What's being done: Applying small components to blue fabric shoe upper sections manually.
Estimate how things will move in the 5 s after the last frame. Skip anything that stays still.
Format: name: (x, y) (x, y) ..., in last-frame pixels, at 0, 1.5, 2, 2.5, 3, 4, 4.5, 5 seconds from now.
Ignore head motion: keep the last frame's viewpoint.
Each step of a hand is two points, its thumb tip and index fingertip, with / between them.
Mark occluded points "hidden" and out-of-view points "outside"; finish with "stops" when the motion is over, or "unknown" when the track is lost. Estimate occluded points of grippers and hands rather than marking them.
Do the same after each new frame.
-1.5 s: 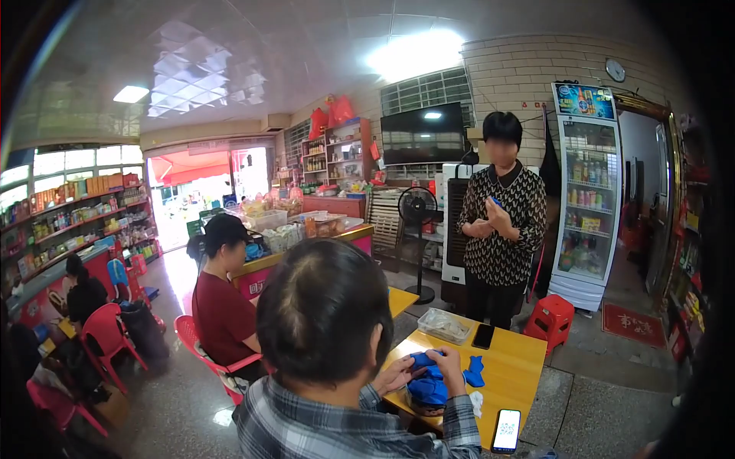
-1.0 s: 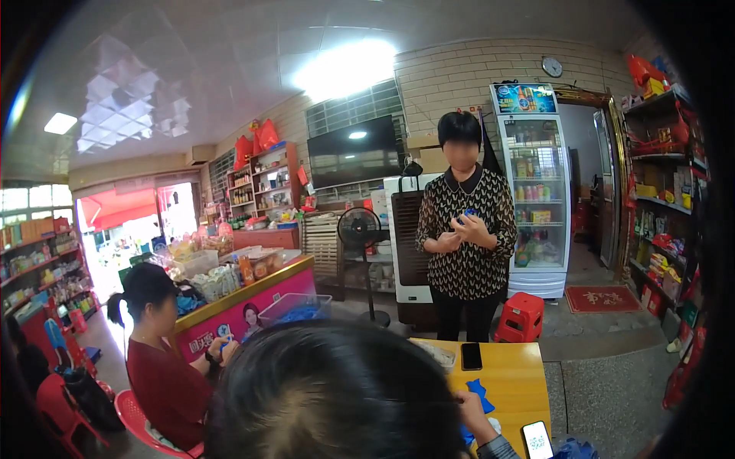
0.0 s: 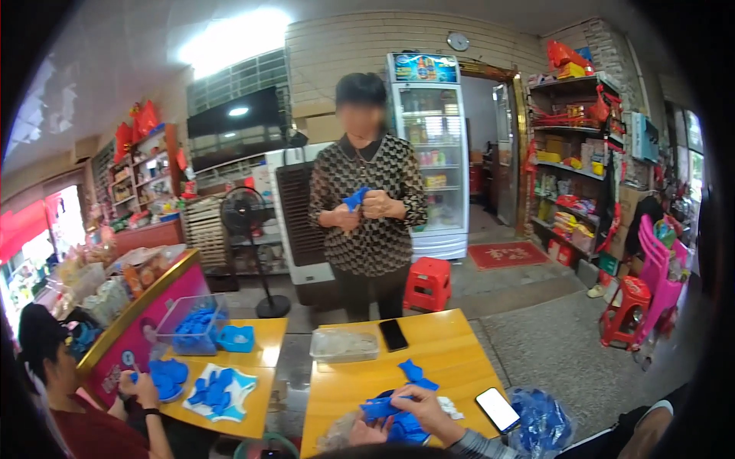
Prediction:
blue fish-shaped fabric piece: (381, 407) (370, 418) (379, 426) (389, 420) (388, 432) (386, 421) (385, 423) (421, 374)
left hand: (358, 412)/(367, 407) (373, 421)/(364, 417) (372, 421)/(367, 420) (374, 423)/(376, 422) (376, 431)/(380, 439) (382, 425)/(386, 416) (380, 424)/(385, 426) (358, 433)/(362, 435)
right hand: (394, 405)/(394, 403) (382, 426)/(382, 423) (380, 423)/(380, 423) (389, 416)/(386, 421) (390, 430)/(387, 429) (393, 414)/(392, 411) (392, 413)/(393, 415) (432, 367)/(431, 366)

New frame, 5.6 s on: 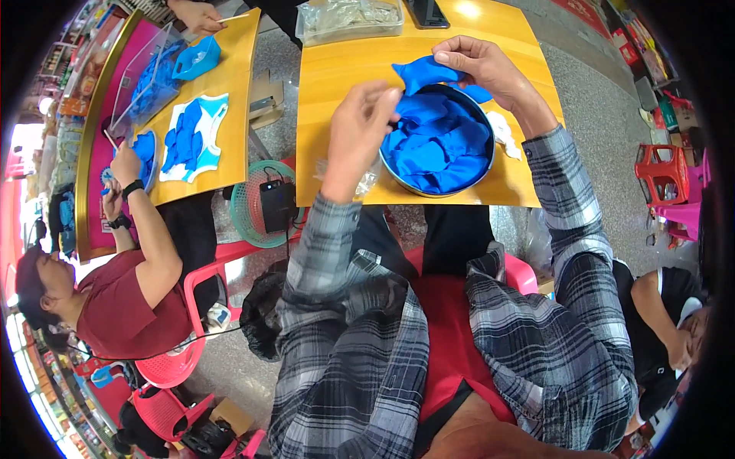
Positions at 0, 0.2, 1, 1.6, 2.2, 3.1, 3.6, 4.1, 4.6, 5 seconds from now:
blue fish-shaped fabric piece: (425, 72) (412, 70) (411, 60) (416, 62) (412, 85) (387, 103) (389, 71) stops
left hand: (395, 94)/(393, 92) (406, 70)/(408, 70) (395, 84)/(394, 79) (382, 71)/(391, 73) (388, 87)/(393, 87) (300, 101)/(380, 69) (344, 81)/(356, 82) (363, 123)/(360, 122) (398, 119)/(399, 94) (397, 100)/(393, 92)
right hand: (438, 56)/(435, 57) (429, 54)/(422, 50) (436, 46)/(428, 43) (435, 54)/(429, 47) (411, 86)/(413, 84) (404, 71)/(403, 85) (400, 63)/(403, 64) (433, 86)/(439, 82) (431, 103)/(434, 97) (434, 91)/(423, 91)

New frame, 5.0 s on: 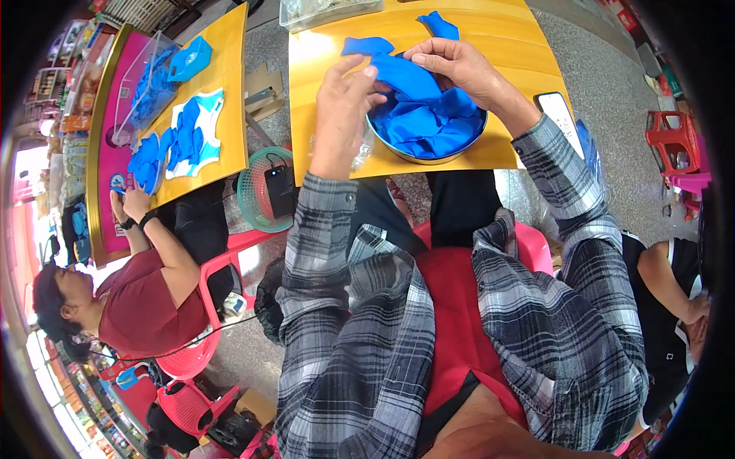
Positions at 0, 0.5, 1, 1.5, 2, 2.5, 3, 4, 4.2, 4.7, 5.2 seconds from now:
blue fabric sleeve piece: (404, 77) (397, 80) (394, 87) (404, 96) (391, 106) (369, 161) (370, 171) (327, 133) (341, 132) (360, 136) (374, 136)
clear plastic packet of beige filling: (338, 114) (338, 114) (338, 114) (338, 114) (338, 114) (338, 114) (358, 111) (333, 76) (358, 67) (393, 66) (402, 65)
left hand: (376, 70)/(373, 63) (371, 87)/(356, 80) (398, 97)/(393, 92) (396, 98)/(397, 98) (390, 114)/(380, 108) (366, 165)/(350, 160) (358, 175)/(357, 161) (328, 88)/(328, 81) (347, 86)/(348, 81) (370, 95)/(374, 84) (380, 95)/(381, 86)
right hand: (415, 56)/(406, 59) (419, 76)/(412, 60) (407, 84)/(404, 72) (407, 87)/(405, 91) (407, 123)/(412, 115) (384, 160)/(389, 150) (357, 94)/(353, 89) (346, 57)/(340, 59) (387, 59)/(371, 41) (408, 40)/(400, 43) (411, 35)/(408, 41)

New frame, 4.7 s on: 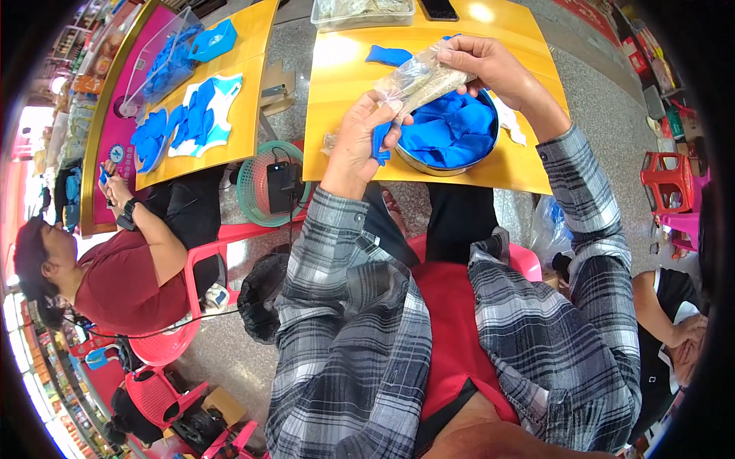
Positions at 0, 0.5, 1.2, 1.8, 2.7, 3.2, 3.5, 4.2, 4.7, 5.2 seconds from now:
blue fabric sleeve piece: (380, 141) (393, 143) (447, 156) (400, 120) (429, 96) (419, 82) (423, 86) (428, 82) (427, 73) (416, 75)
clear plastic packet of beige filling: (423, 80) (430, 81) (464, 94) (462, 99) (461, 82) (448, 75) (449, 77) (441, 93) (441, 86) (428, 88)
left hand: (398, 103)/(401, 94) (406, 105)/(408, 97) (449, 127)/(457, 118) (397, 95)/(400, 71) (422, 101)/(418, 94) (421, 85)/(411, 81) (425, 89)/(418, 86) (422, 90)/(417, 88) (428, 87)/(422, 89) (418, 86)/(417, 86)
right hand: (441, 58)/(432, 61) (444, 55)/(439, 60) (498, 70)/(447, 71) (457, 81)/(441, 79) (443, 82)/(442, 74) (432, 80)/(434, 69) (433, 83)/(435, 75) (442, 92)/(433, 102) (441, 95)/(442, 84) (442, 97)/(434, 85)

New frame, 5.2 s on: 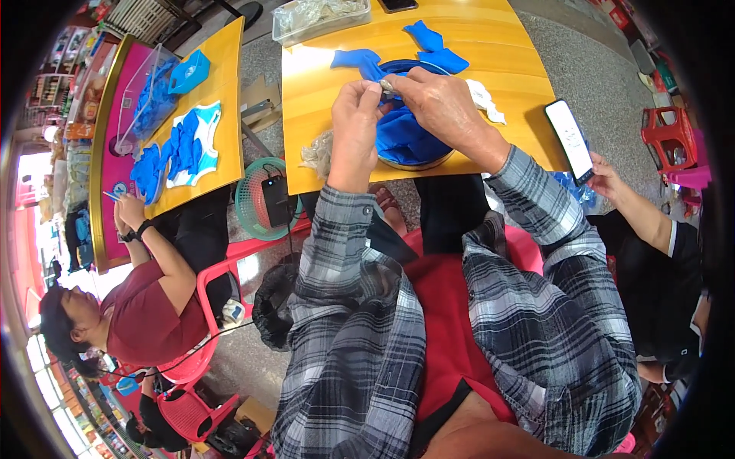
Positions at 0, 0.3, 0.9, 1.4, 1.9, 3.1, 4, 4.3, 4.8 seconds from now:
blue fabric sleeve piece: (373, 75) (373, 76) (375, 74) (380, 70) (379, 73) (385, 86) (383, 97) (381, 99) (391, 92)
clear plastic packet of beige filling: (389, 85) (385, 89) (388, 91) (393, 83) (398, 76) (412, 99) (416, 100) (402, 95) (421, 86)
left hand: (377, 86)/(377, 86) (374, 88)/(369, 86) (373, 86)/(376, 88) (380, 87)/(375, 84) (386, 90)/(382, 87) (383, 84)/(383, 80) (380, 86)/(379, 76) (391, 89)/(392, 81) (385, 83)/(398, 70)
right hand: (404, 92)/(394, 81) (403, 94)/(397, 87) (398, 86)/(389, 81) (391, 83)/(390, 81) (389, 73)/(388, 62) (395, 72)/(388, 66) (398, 83)/(383, 70) (398, 95)/(379, 68) (389, 68)/(391, 62)

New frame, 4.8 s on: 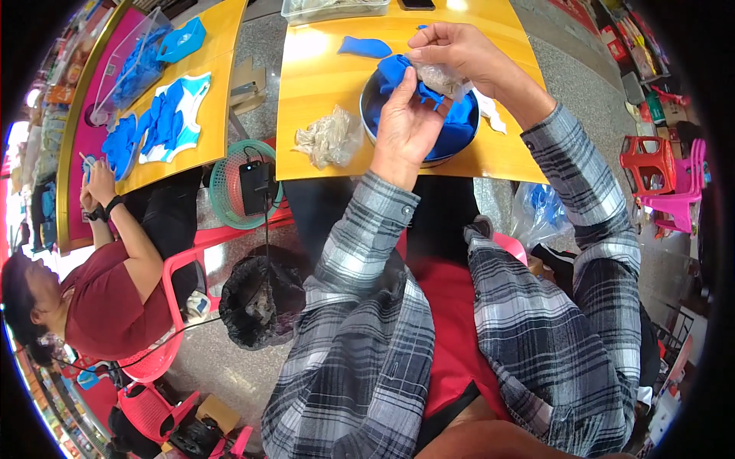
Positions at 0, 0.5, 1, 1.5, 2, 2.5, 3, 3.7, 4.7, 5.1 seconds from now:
blue fabric sleeve piece: (410, 80) (425, 84) (420, 70) (429, 66) (424, 78) (424, 88) (430, 92) (419, 93) (416, 76) (409, 79)
clear plastic packet of beige filling: (442, 79) (446, 85) (460, 98) (461, 100) (456, 97) (452, 75) (458, 84) (452, 100) (443, 91) (438, 78)
left hand: (408, 68)/(420, 59) (416, 70)/(431, 57) (430, 77)/(398, 62) (435, 78)/(427, 79) (429, 77)/(432, 80) (420, 83)/(429, 85) (438, 90)/(442, 82) (441, 100)/(408, 83) (445, 97)/(429, 91) (417, 89)/(411, 75)
right hand: (413, 55)/(413, 50) (421, 63)/(419, 53) (434, 72)/(425, 68) (432, 68)/(430, 66) (432, 65)/(429, 67) (443, 71)/(436, 65) (442, 68)/(440, 67) (430, 83)/(433, 87) (430, 66)/(427, 71) (451, 66)/(429, 57)

